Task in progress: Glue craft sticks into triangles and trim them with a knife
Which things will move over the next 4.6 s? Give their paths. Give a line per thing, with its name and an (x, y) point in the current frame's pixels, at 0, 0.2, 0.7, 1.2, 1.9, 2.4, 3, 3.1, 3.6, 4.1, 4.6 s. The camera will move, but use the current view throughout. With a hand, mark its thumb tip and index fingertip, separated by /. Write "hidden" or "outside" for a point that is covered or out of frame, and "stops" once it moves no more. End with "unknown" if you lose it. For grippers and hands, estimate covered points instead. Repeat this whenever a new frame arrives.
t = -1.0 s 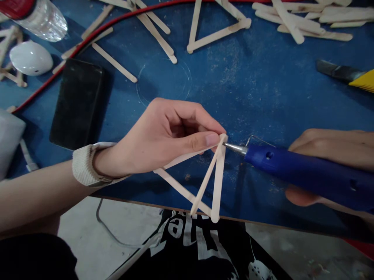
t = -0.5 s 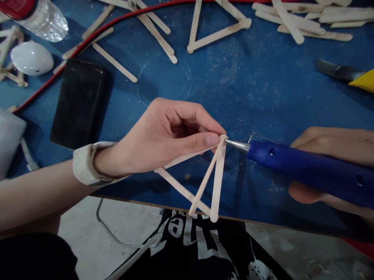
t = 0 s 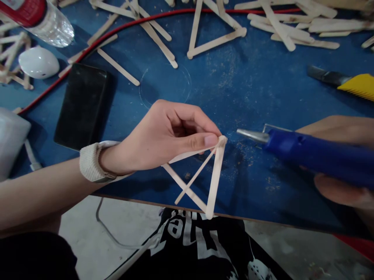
craft stick triangle with an extra stick: (199, 174) (199, 174) (198, 174) (205, 169) (213, 146) (192, 78) (197, 57) (207, 51) (219, 139) (223, 124) (218, 109)
blue hot glue gun: (318, 156) (314, 164) (312, 163) (363, 132) (365, 84) (366, 87) (368, 91) stops
yellow and black utility knife: (348, 83) (348, 83) (348, 83) (348, 83) (348, 83) (348, 83) (348, 83) (348, 83) (348, 83) outside hidden
left hand: (227, 139)/(225, 143) (237, 146)/(221, 147) (239, 156)/(220, 144) (228, 136)/(224, 136) (211, 114)/(172, 117) (178, 38)/(146, 62) (180, 7)/(178, 7) outside (216, 114)/(243, 91) (234, 116)/(242, 92) (232, 91)/(232, 90)
right hand: (296, 174)/(291, 153) (288, 180)/(281, 160) (300, 192)/(281, 167) (286, 149)/(304, 130) (315, 101)/(338, 92) outside unknown

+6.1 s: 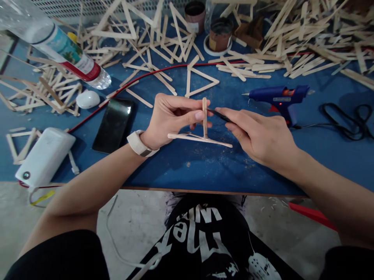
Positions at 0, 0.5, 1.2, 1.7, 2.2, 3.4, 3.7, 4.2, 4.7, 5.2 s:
yellow and black utility knife: (227, 118) (227, 118) (226, 118) (236, 126) (227, 120) (230, 118) (229, 119) (243, 138) (239, 126) (243, 133)
left hand: (209, 113)/(212, 106) (208, 113)/(208, 111) (209, 116)/(207, 110) (207, 133)/(208, 113) (209, 119)/(206, 118) (211, 116)/(207, 112) (211, 120)/(208, 111) (211, 127)/(212, 115) (212, 124)/(212, 114) (210, 121)/(209, 120)
right hand: (227, 125)/(212, 111) (227, 125)/(214, 110) (230, 124)/(217, 110) (228, 127)/(212, 118) (232, 127)/(217, 115) (235, 124)/(220, 111) (232, 126)/(217, 113) (227, 126)/(210, 126) (229, 125)/(214, 118) (228, 127)/(218, 134)

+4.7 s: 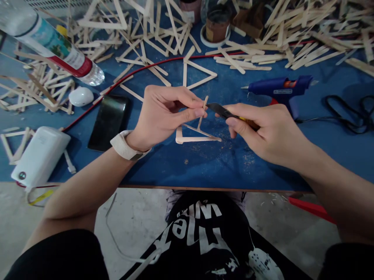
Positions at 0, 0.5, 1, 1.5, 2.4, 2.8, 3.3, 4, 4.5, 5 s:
craft stick triangle with an extra stick: (196, 132) (197, 135) (197, 135) (199, 136) (193, 129) (194, 130) (199, 139) (198, 137) (197, 135) (200, 140)
yellow and black utility knife: (237, 119) (240, 127) (226, 111) (243, 133) (229, 115) (230, 115) (226, 115) (225, 114) (247, 138) (241, 118)
left hand: (209, 119)/(208, 108) (206, 116)/(205, 114) (209, 114)/(203, 112) (208, 115)/(205, 116) (200, 116)/(209, 118) (201, 117)/(207, 119) (208, 118)/(204, 118) (209, 117)/(203, 117) (208, 122)/(209, 116) (208, 121)/(208, 113)
right hand: (227, 120)/(211, 112) (225, 122)/(215, 129) (234, 119)/(220, 106) (222, 123)/(215, 132) (229, 120)/(212, 110) (229, 120)/(212, 110) (237, 117)/(219, 110) (241, 119)/(222, 109) (223, 124)/(214, 134) (228, 122)/(215, 120)

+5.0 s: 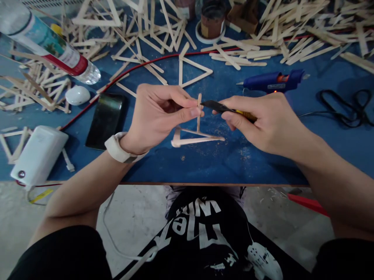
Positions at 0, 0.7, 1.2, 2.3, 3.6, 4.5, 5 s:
yellow and black utility knife: (235, 113) (230, 113) (229, 112) (237, 125) (230, 114) (235, 118) (224, 111)
left hand: (203, 116)/(202, 108) (206, 119)/(201, 111) (204, 124)/(199, 112) (206, 116)/(200, 117) (203, 119)/(200, 113) (204, 116)/(202, 115) (206, 118)/(199, 116)
right hand: (222, 117)/(210, 115) (224, 115)/(214, 113) (223, 115)/(218, 119) (216, 121)/(218, 133) (224, 117)/(213, 114) (216, 123)/(221, 133) (224, 115)/(214, 112)

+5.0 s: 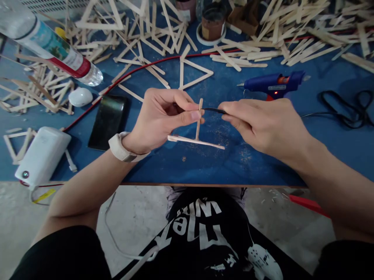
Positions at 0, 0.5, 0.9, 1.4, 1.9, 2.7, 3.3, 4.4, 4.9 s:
craft stick triangle with an extra stick: (196, 137) (193, 131) (196, 133) (192, 132) (192, 128) (191, 128) (197, 131) (187, 142) (182, 146)
yellow and black utility knife: (225, 113) (241, 136) (224, 110) (243, 135) (221, 108) (220, 108) (244, 133) (229, 117) (221, 117)
left hand: (207, 120)/(200, 117) (204, 117)/(198, 123) (205, 118)/(198, 114) (203, 113)/(201, 120) (204, 111)/(198, 110) (204, 107)/(197, 110) (204, 112)/(203, 121) (206, 112)/(193, 115) (203, 114)/(189, 122)
right hand: (225, 116)/(214, 113) (215, 123)/(212, 132) (224, 115)/(216, 112) (217, 121)/(212, 134) (227, 113)/(217, 110) (233, 109)/(214, 111) (218, 120)/(214, 130) (227, 120)/(216, 118) (230, 120)/(219, 122)

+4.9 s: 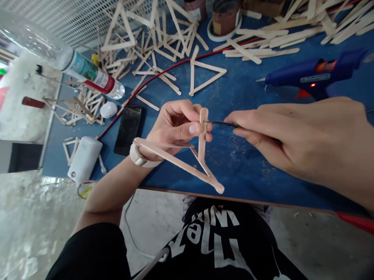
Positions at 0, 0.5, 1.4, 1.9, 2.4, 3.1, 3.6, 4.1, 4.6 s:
craft stick triangle with an extra stick: (186, 159) (186, 157) (201, 150) (199, 147) (203, 146) (223, 156) (224, 141) (217, 126) (219, 130)
yellow and black utility knife: (233, 124) (232, 123) (234, 121) (261, 149) (258, 134) (253, 114) (261, 112) (235, 112) (232, 113)
left hand: (209, 124)/(195, 132) (207, 122)/(194, 127) (210, 129)/(206, 120) (212, 125)/(207, 125) (214, 120)/(208, 114) (229, 148)/(221, 129) (222, 136)/(222, 126) (205, 120)/(202, 108) (205, 119)/(202, 110)
right hand: (244, 128)/(231, 129) (241, 128)/(230, 129) (243, 129)/(233, 125) (225, 133)/(226, 149) unknown

